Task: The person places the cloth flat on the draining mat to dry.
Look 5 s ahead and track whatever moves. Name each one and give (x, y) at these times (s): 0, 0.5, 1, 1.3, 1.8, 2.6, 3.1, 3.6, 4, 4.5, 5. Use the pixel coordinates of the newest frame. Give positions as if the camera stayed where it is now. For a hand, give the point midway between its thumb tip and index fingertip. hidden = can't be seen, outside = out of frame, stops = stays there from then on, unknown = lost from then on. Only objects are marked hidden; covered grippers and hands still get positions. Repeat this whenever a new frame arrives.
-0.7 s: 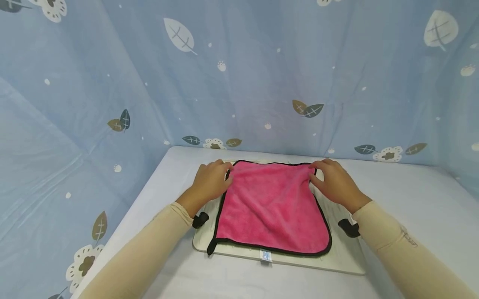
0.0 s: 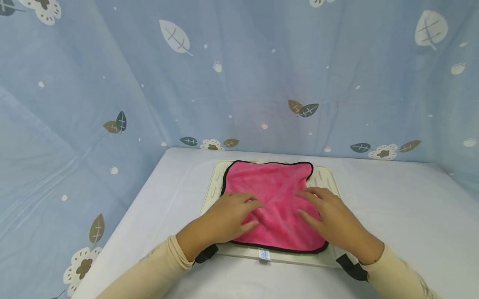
left hand: (259, 217) (262, 232) (261, 238) (261, 239) (260, 238) (259, 237) (258, 235) (258, 235) (259, 235) (251, 237) (246, 240)
right hand: (296, 206) (288, 223) (288, 243) (289, 246) (300, 239) (308, 246) (322, 231) (324, 228) (326, 232) (307, 248) (311, 250)

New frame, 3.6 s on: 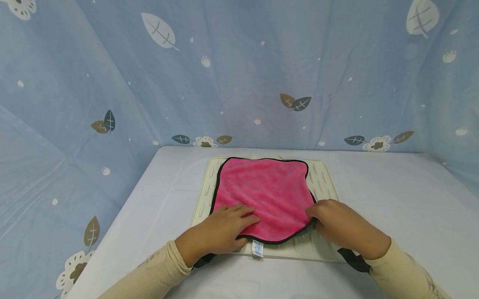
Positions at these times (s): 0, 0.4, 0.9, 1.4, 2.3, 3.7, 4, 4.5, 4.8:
left hand: (252, 232) (252, 232) (244, 234) (239, 238) (240, 244) (217, 218) (216, 221) stops
right hand: (318, 224) (319, 227) (301, 244) (305, 246) (309, 223) (320, 224) (318, 227) (317, 225) (319, 203)

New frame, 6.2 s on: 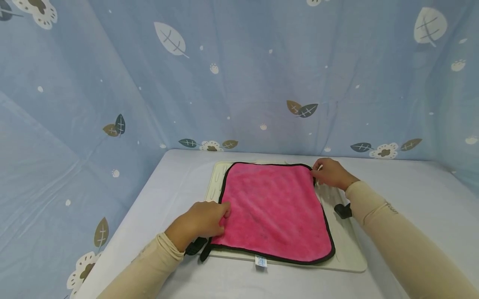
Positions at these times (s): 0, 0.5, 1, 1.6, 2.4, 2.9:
left hand: (220, 227) (221, 227) (225, 211) (240, 193) (240, 204) (252, 223)
right hand: (312, 175) (314, 174) (316, 177) (302, 207) (297, 231) (297, 233)

